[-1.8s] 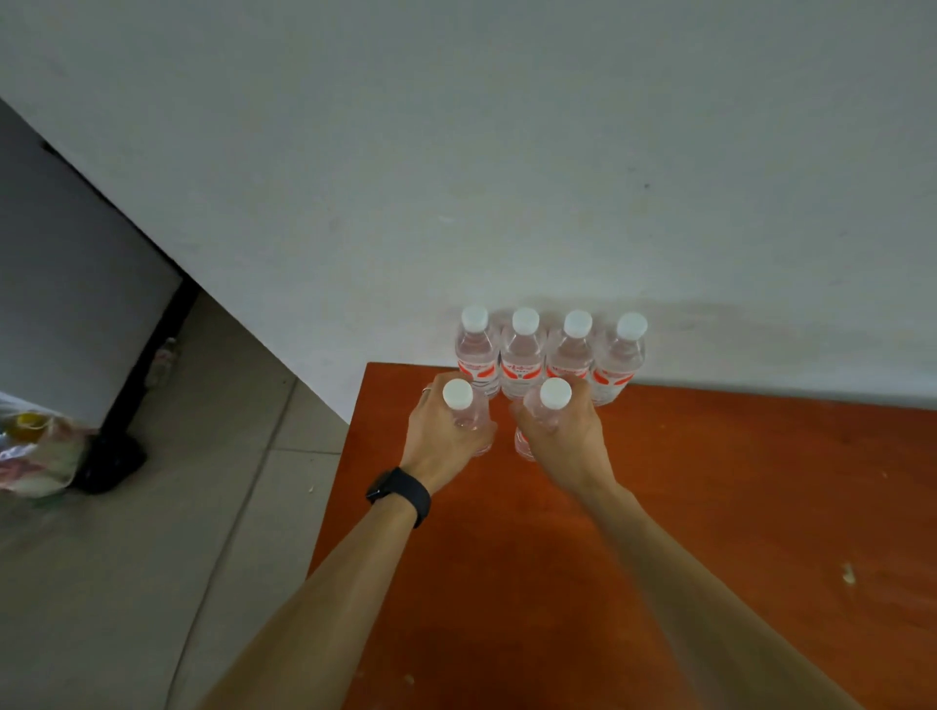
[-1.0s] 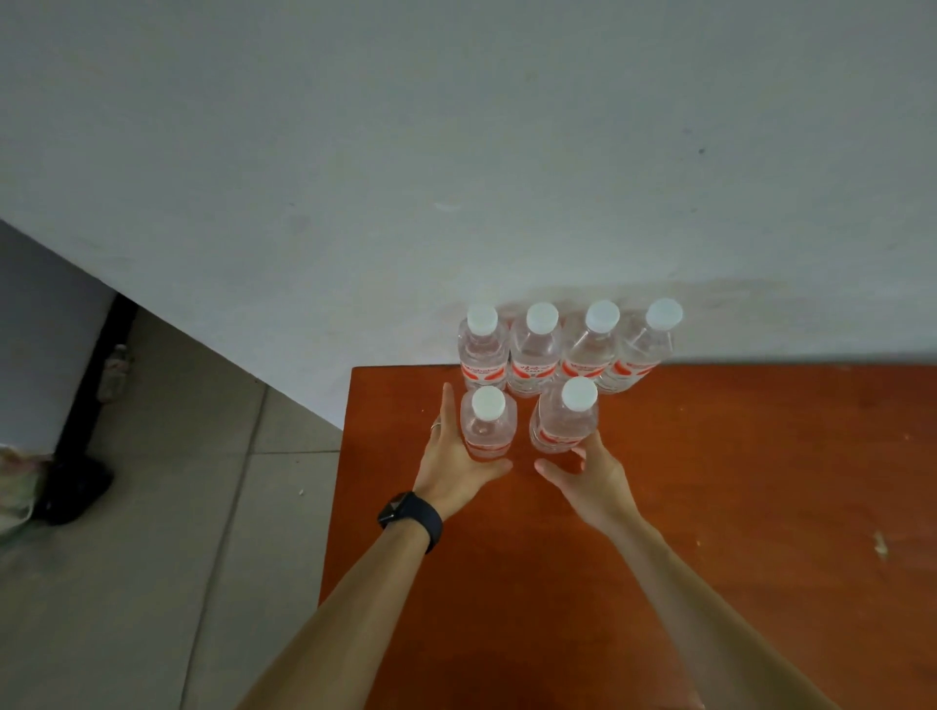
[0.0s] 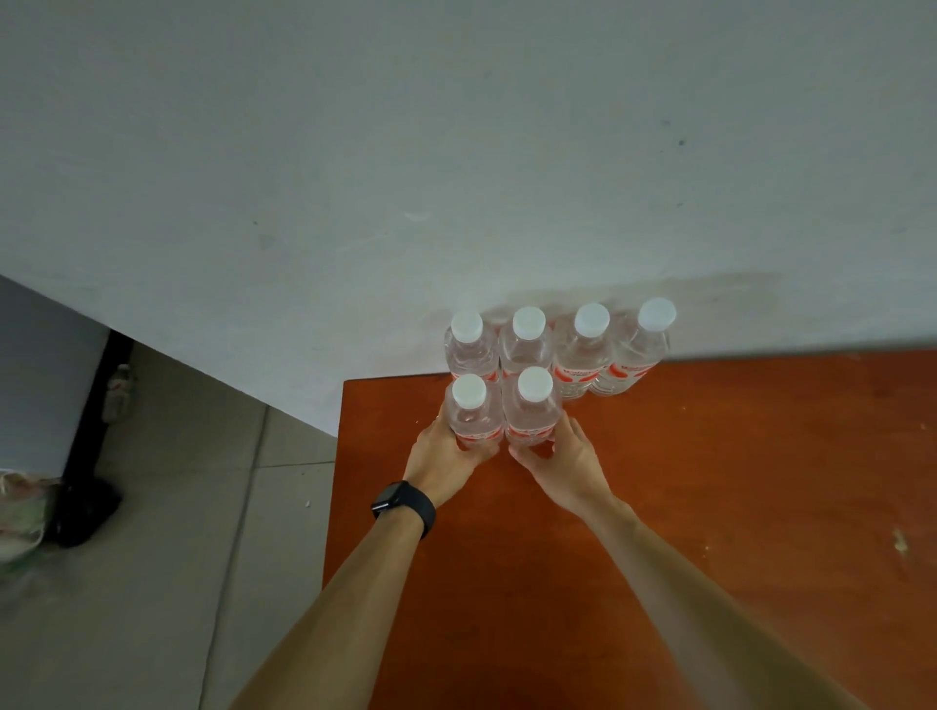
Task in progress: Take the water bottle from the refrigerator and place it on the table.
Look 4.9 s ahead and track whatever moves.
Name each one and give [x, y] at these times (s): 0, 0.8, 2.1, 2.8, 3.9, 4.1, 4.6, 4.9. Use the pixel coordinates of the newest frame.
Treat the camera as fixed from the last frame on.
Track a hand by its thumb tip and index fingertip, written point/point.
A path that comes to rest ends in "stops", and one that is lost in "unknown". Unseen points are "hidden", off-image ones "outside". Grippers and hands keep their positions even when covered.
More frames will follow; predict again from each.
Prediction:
left hand: [502, 439]/[477, 401] [619, 604]/[611, 548] unknown
right hand: [509, 444]/[540, 390] [744, 703]/[734, 645] unknown

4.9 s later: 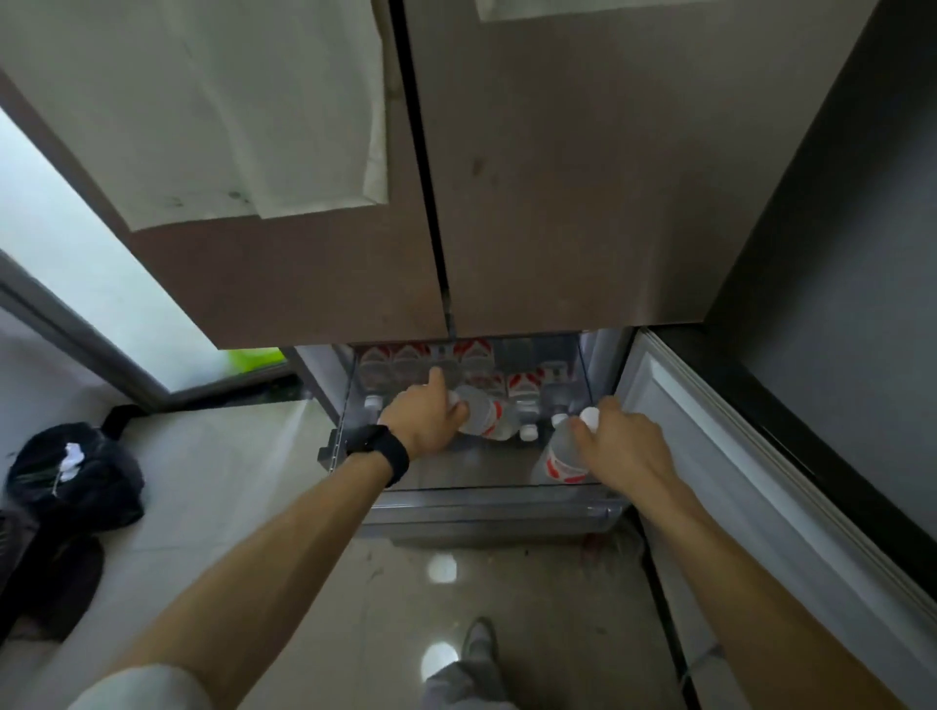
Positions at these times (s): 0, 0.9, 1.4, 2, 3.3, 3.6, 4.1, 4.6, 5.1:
clear water bottle with red label: [485, 413] [437, 425] [441, 420] [409, 412] hidden hidden hidden hidden hidden
clear water bottle with red label: [570, 451] [489, 434] [491, 426] [495, 422] hidden hidden hidden hidden hidden
left hand: [461, 402]/[441, 395] [449, 419]/[440, 402] [471, 449]/[455, 403] [442, 428]/[422, 394] unknown
right hand: [573, 413]/[598, 414] [485, 417]/[508, 409] [470, 454]/[491, 415] [471, 430]/[505, 397] unknown

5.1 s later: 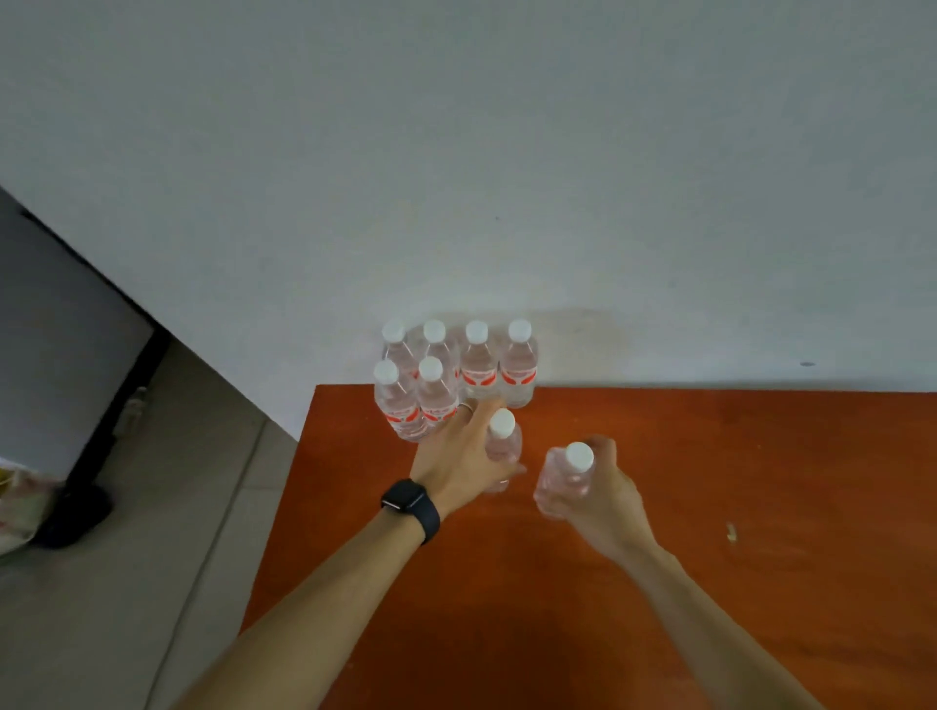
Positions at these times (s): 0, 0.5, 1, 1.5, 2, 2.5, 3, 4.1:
clear water bottle with red label: [501, 449] [480, 399] [480, 401] [482, 394] [479, 398] [479, 398] hidden hidden
clear water bottle with red label: [564, 479] [528, 405] [535, 416] [523, 410] [516, 402] [516, 402] [516, 402] hidden
left hand: [527, 470]/[503, 410] [498, 411]/[471, 358] [480, 407]/[473, 362] [485, 402]/[469, 364] [489, 404]/[471, 363] [596, 436]/[596, 399] outside unknown
right hand: [533, 499]/[578, 441] [499, 417]/[535, 374] [510, 436]/[541, 409] [499, 429]/[529, 403] [507, 454]/[544, 408] [660, 502]/[657, 475] unknown

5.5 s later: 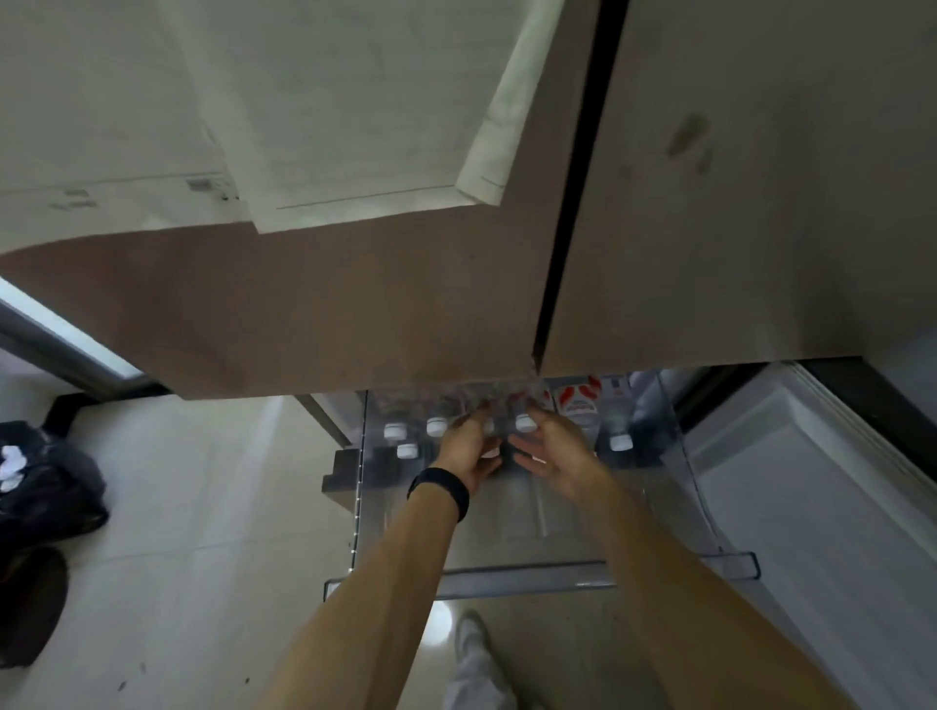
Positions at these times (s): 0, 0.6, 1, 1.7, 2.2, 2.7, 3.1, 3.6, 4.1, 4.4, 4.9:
clear water bottle with red label: [482, 407] [477, 435] [496, 527] [491, 515] [495, 501] [355, 625] outside hidden hidden hidden hidden
clear water bottle with red label: [527, 404] [599, 439] [579, 531] [550, 509] [555, 495] [569, 654] outside hidden hidden hidden hidden
left hand: [488, 406]/[505, 415] [467, 439]/[441, 456] [510, 459]/[477, 462] [514, 543]/[489, 454] [519, 533]/[501, 470] [431, 580]/[360, 485] outside unknown
right hand: [522, 407]/[517, 410] [618, 440]/[637, 440] [589, 472]/[606, 460] [541, 502]/[554, 463] [568, 481]/[596, 460] [530, 623]/[576, 518] outside unknown

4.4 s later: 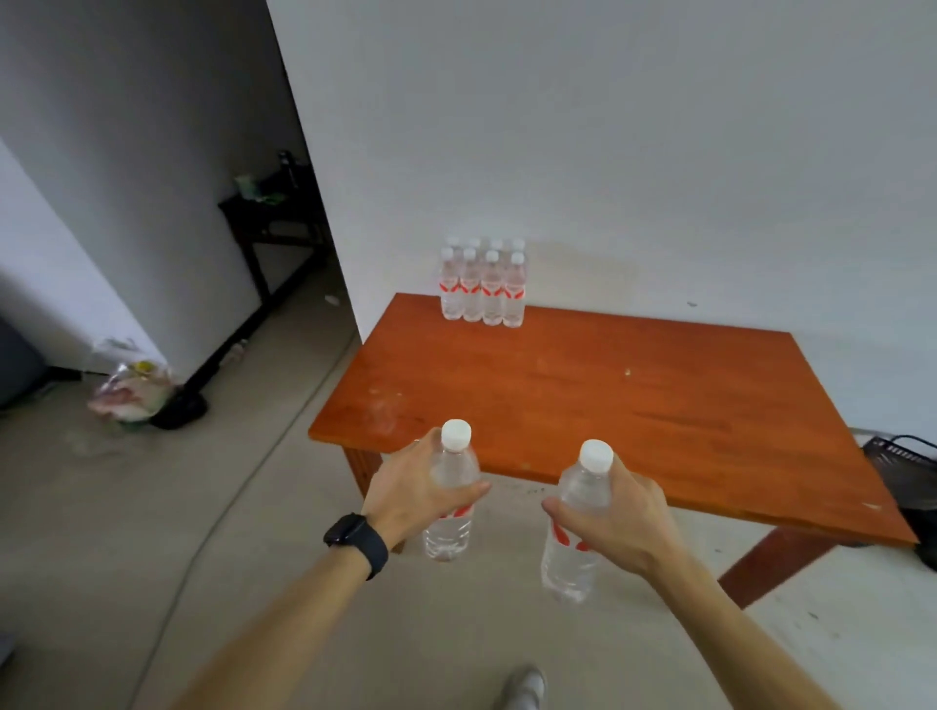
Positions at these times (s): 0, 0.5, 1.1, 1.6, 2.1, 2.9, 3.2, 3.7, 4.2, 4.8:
clear water bottle with red label: [451, 492] [425, 353] [433, 304] [438, 284] [442, 303] [446, 295] [445, 296] [440, 298] [440, 298] hidden
clear water bottle with red label: [580, 520] [497, 354] [470, 308] [462, 277] [470, 301] [469, 294] [468, 294] [463, 296] [463, 296] hidden
left hand: [492, 479]/[461, 444] [450, 342]/[425, 330] [448, 305]/[438, 295] [451, 289]/[444, 277] [448, 315]/[435, 298] [453, 303]/[443, 292] [453, 304]/[445, 296] [463, 338]/[459, 319] [694, 413]/[718, 400] outside
right hand: [545, 500]/[578, 474] [482, 363]/[496, 360] [458, 322]/[479, 309] [453, 294]/[471, 278] [455, 322]/[481, 314] [454, 311]/[476, 308] [453, 311]/[474, 307] [505, 334]/[513, 332] [730, 457]/[753, 452] unknown

